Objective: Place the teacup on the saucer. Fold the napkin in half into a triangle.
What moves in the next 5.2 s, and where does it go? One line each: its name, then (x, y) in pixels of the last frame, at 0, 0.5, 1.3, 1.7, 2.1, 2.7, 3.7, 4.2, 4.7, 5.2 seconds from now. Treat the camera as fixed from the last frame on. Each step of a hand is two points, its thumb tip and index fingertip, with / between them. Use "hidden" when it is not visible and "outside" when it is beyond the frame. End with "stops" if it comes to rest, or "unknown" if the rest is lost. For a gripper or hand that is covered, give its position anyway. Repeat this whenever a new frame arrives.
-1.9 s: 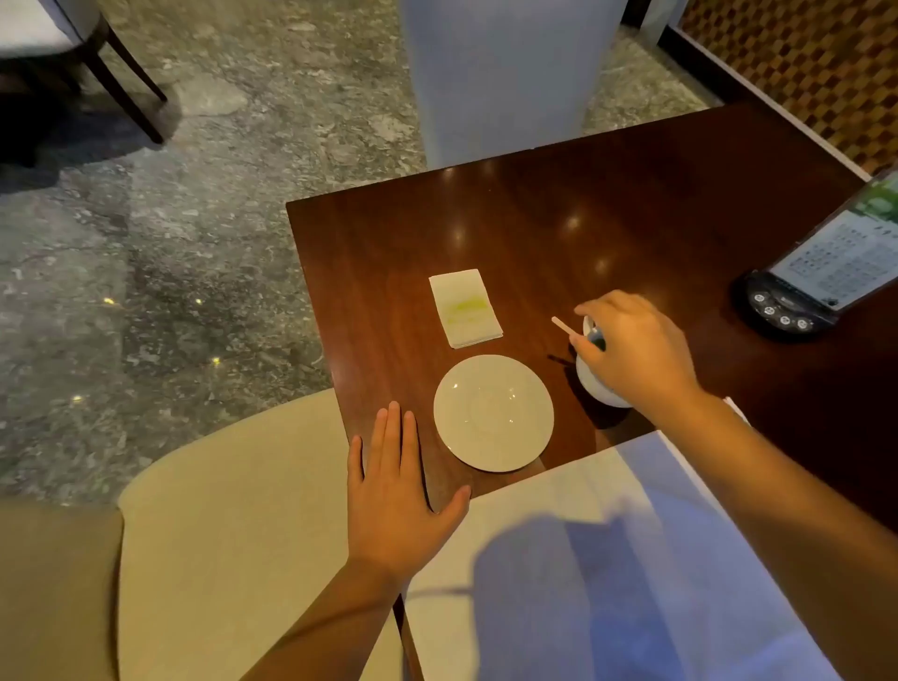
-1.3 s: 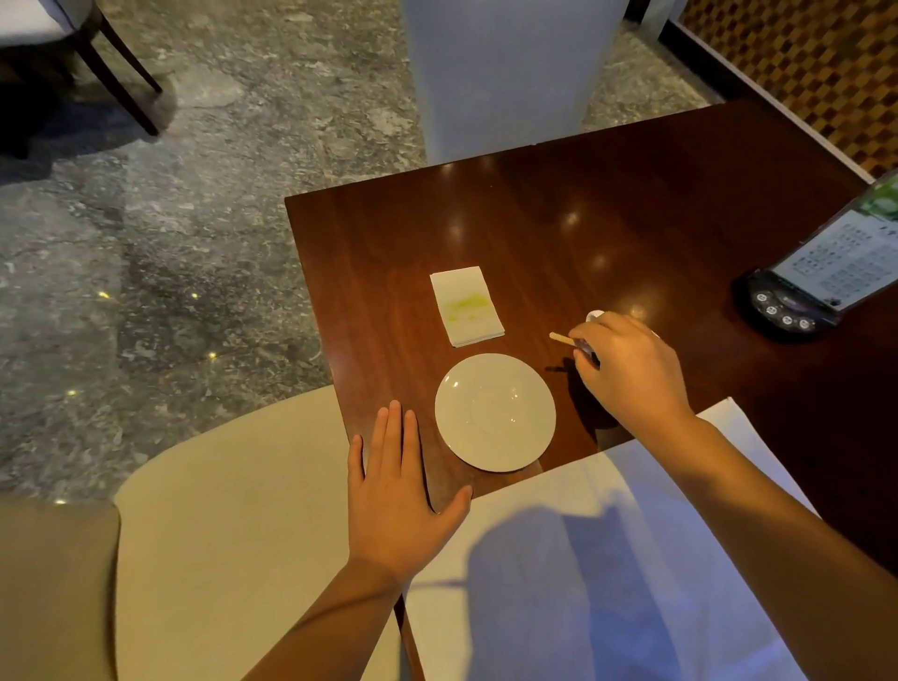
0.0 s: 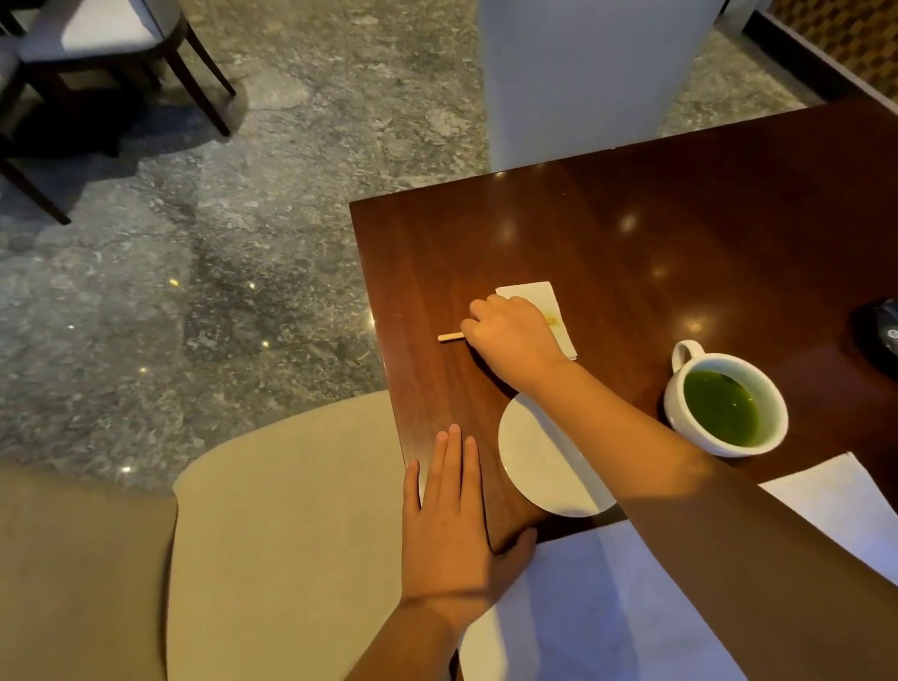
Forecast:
wooden stir stick: (460, 337) (499, 331) stops
white teacup with green tea: (724, 404) (724, 404) (733, 409) (725, 407) (656, 415) (566, 438) (578, 440) stops
left hand: (535, 527)/(471, 447) (535, 513)/(470, 444) (531, 519)/(469, 440) (532, 518)/(468, 438) (532, 518)/(469, 439) (532, 520)/(469, 440) (536, 525)/(471, 436) outside/(601, 621) outside outside
right hand: (482, 327)/(473, 324) (463, 372)/(476, 350) (672, 424)/(703, 341) (677, 424)/(701, 345) (599, 436)/(626, 342) (527, 459)/(544, 368) (575, 481)/(622, 399) outside outside outside

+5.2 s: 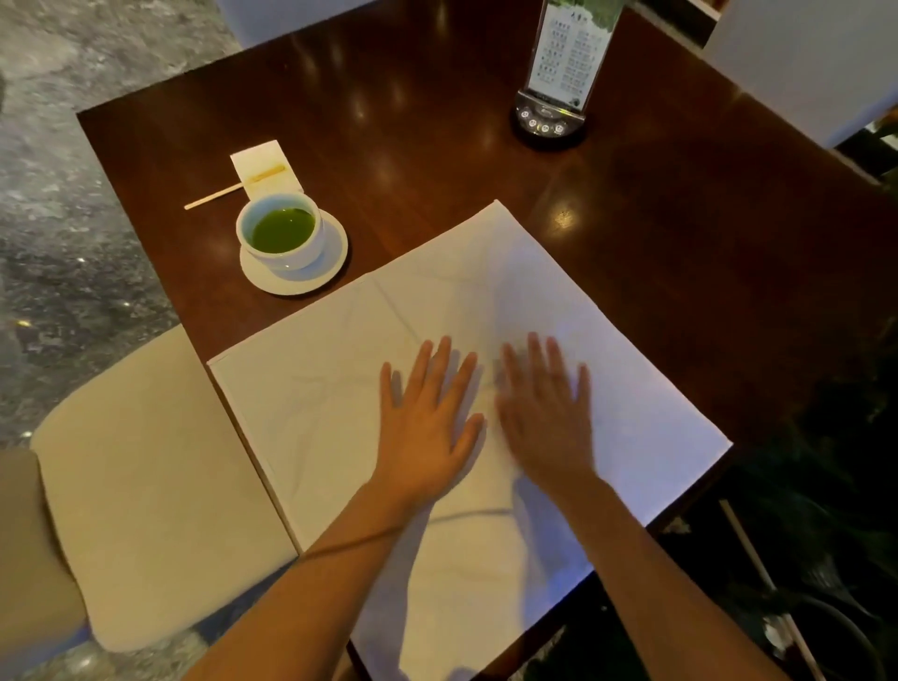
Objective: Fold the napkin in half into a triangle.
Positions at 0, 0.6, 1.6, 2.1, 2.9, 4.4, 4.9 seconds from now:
large white cloth napkin: (470, 414) (470, 414) (470, 414) (470, 414) (457, 428) (469, 346) (463, 327)
left hand: (481, 410)/(469, 354) (394, 380)/(376, 322) (402, 418)/(390, 354) (431, 650)/(436, 547) (353, 666)/(388, 635) (433, 241)/(433, 242) (442, 235)/(431, 210)
right hand: (504, 390)/(512, 353) (574, 349)/(597, 314) (454, 364)/(461, 312) (468, 605)/(480, 525) outside/(488, 660) (539, 255)/(538, 262) (528, 266)/(540, 239)

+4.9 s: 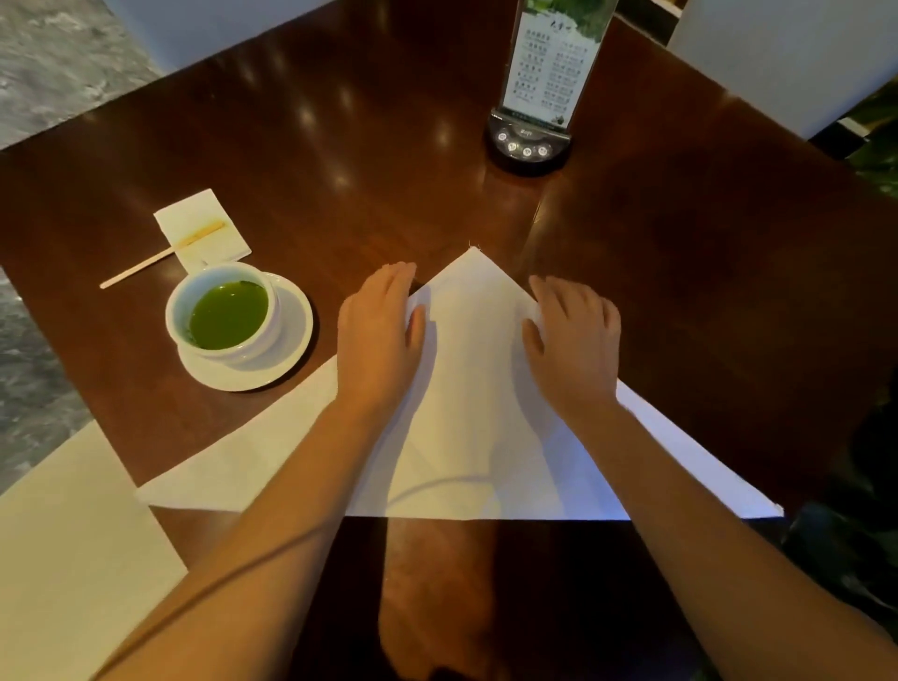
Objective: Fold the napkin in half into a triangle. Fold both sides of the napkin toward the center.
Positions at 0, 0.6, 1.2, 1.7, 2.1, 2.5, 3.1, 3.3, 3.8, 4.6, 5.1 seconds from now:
large white cloth napkin: (470, 421) (529, 505) (529, 505) (529, 505) (529, 505) (529, 505) (529, 505) (529, 505) (497, 482) (516, 515) (447, 463)
left hand: (428, 298)/(411, 266) (472, 489)/(447, 429) (475, 488)/(446, 425) (473, 513)/(456, 450) (307, 539)/(271, 483) (485, 500)/(458, 445) (504, 512)/(466, 447) (504, 512)/(464, 447) (580, 522)/(542, 453) (570, 517)/(529, 446) (545, 504)/(520, 447)
right hand: (530, 319)/(540, 286) (489, 490)/(499, 431) (689, 476)/(718, 421) (546, 495)/(548, 436) (527, 512)/(543, 439) (502, 490)/(512, 430) (480, 351)/(482, 301) (554, 408)/(542, 363) (779, 611)/(745, 557) (637, 329)/(631, 310) (501, 299)/(497, 307)

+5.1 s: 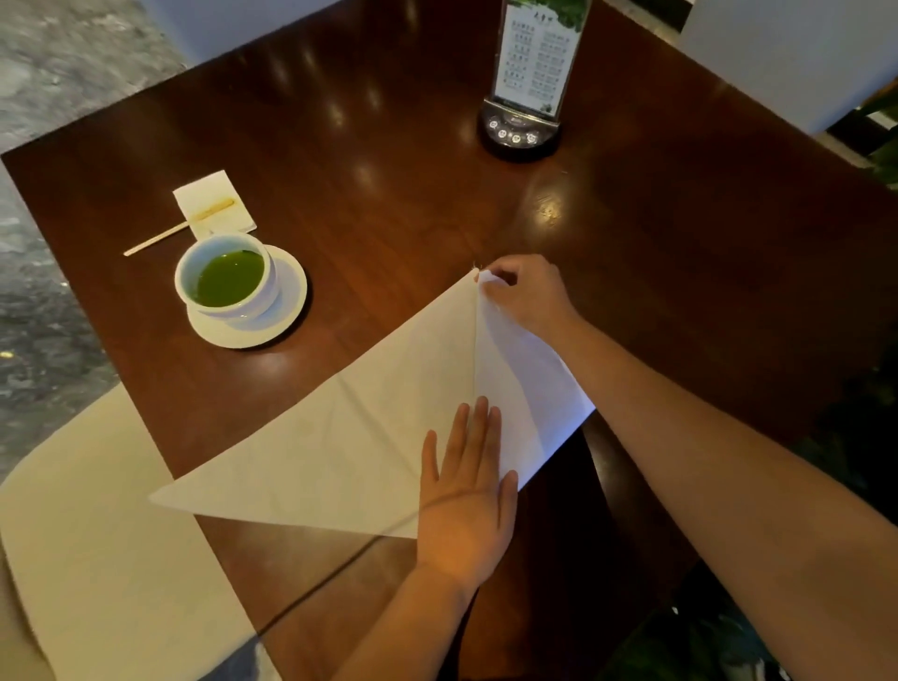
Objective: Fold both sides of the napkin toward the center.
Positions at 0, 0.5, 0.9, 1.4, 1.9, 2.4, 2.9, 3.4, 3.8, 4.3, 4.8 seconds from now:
large white cloth napkin: (421, 421) (418, 422) (418, 422) (418, 422) (418, 422) (418, 422) (418, 422) (440, 473) (422, 497) (445, 487) (474, 451)
left hand: (506, 460)/(489, 411) (513, 463)/(481, 417) (511, 470)/(482, 416) (488, 466)/(479, 423) (483, 486)/(471, 436) (438, 542)/(424, 480) (220, 551)/(199, 540) (154, 560)/(167, 566) (202, 514)/(212, 533) (325, 450)/(366, 445) (434, 451)/(423, 398)
right hand: (481, 274)/(477, 283) (476, 358)/(468, 322) (462, 309)/(474, 262) (499, 436)/(510, 393) (539, 424)/(575, 372) (457, 504)/(469, 448) (444, 524)/(464, 462) (443, 527)/(466, 461) (342, 524)/(364, 442) (400, 411)/(408, 397) (466, 330)/(479, 324)

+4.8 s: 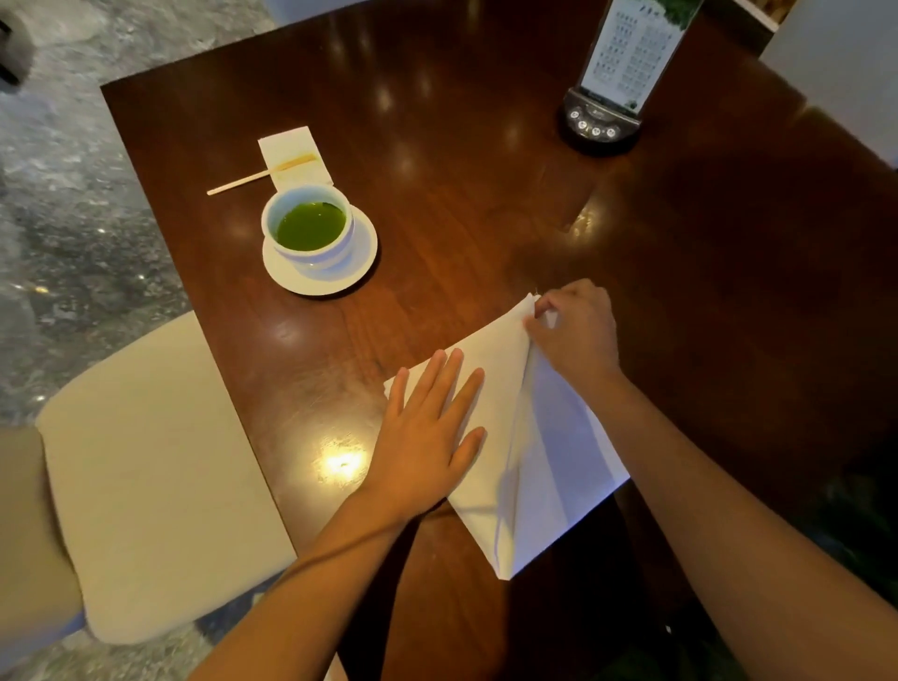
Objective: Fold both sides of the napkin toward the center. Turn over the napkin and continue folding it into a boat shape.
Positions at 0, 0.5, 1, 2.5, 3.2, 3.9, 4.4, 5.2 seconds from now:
large white cloth napkin: (516, 428) (518, 432) (518, 432) (499, 507) (502, 513) (558, 352) (514, 487) (519, 479)
left hand: (486, 418)/(478, 368) (493, 433)/(486, 379) (514, 638)/(542, 559) (444, 455)/(443, 423) (455, 420)/(458, 404) (475, 274)/(484, 276) (424, 540)/(451, 487) (517, 477)/(489, 404)
right hand: (526, 310)/(538, 307) (494, 347)/(498, 302) (490, 344)/(495, 300) (573, 460)/(584, 429) (574, 461)/(577, 448) (666, 324)/(666, 321) (581, 582)/(574, 519) (541, 435)/(565, 394)

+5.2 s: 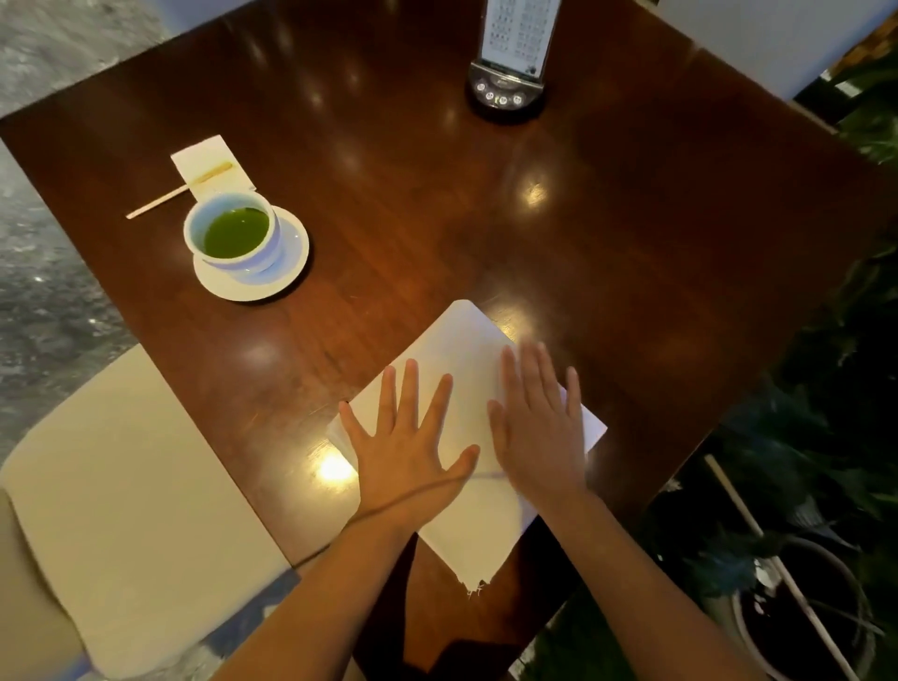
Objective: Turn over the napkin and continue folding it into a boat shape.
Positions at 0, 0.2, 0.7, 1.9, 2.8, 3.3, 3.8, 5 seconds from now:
large white cloth napkin: (470, 435) (470, 435) (470, 435) (464, 414) (460, 418) (460, 367) (460, 364) (469, 371)
left hand: (474, 436)/(440, 375) (476, 433)/(427, 373) (475, 422)/(427, 362) (431, 493)/(435, 460) (400, 466)/(409, 449) (399, 348)/(406, 335) (399, 339)/(403, 338) (475, 343)/(468, 301)
right hand: (488, 393)/(507, 352) (439, 360)/(441, 331) (472, 417)/(484, 363) (505, 497)/(497, 486) (531, 466)/(525, 452) (516, 340)/(516, 342) (509, 335)/(516, 339) (486, 389)/(503, 343)

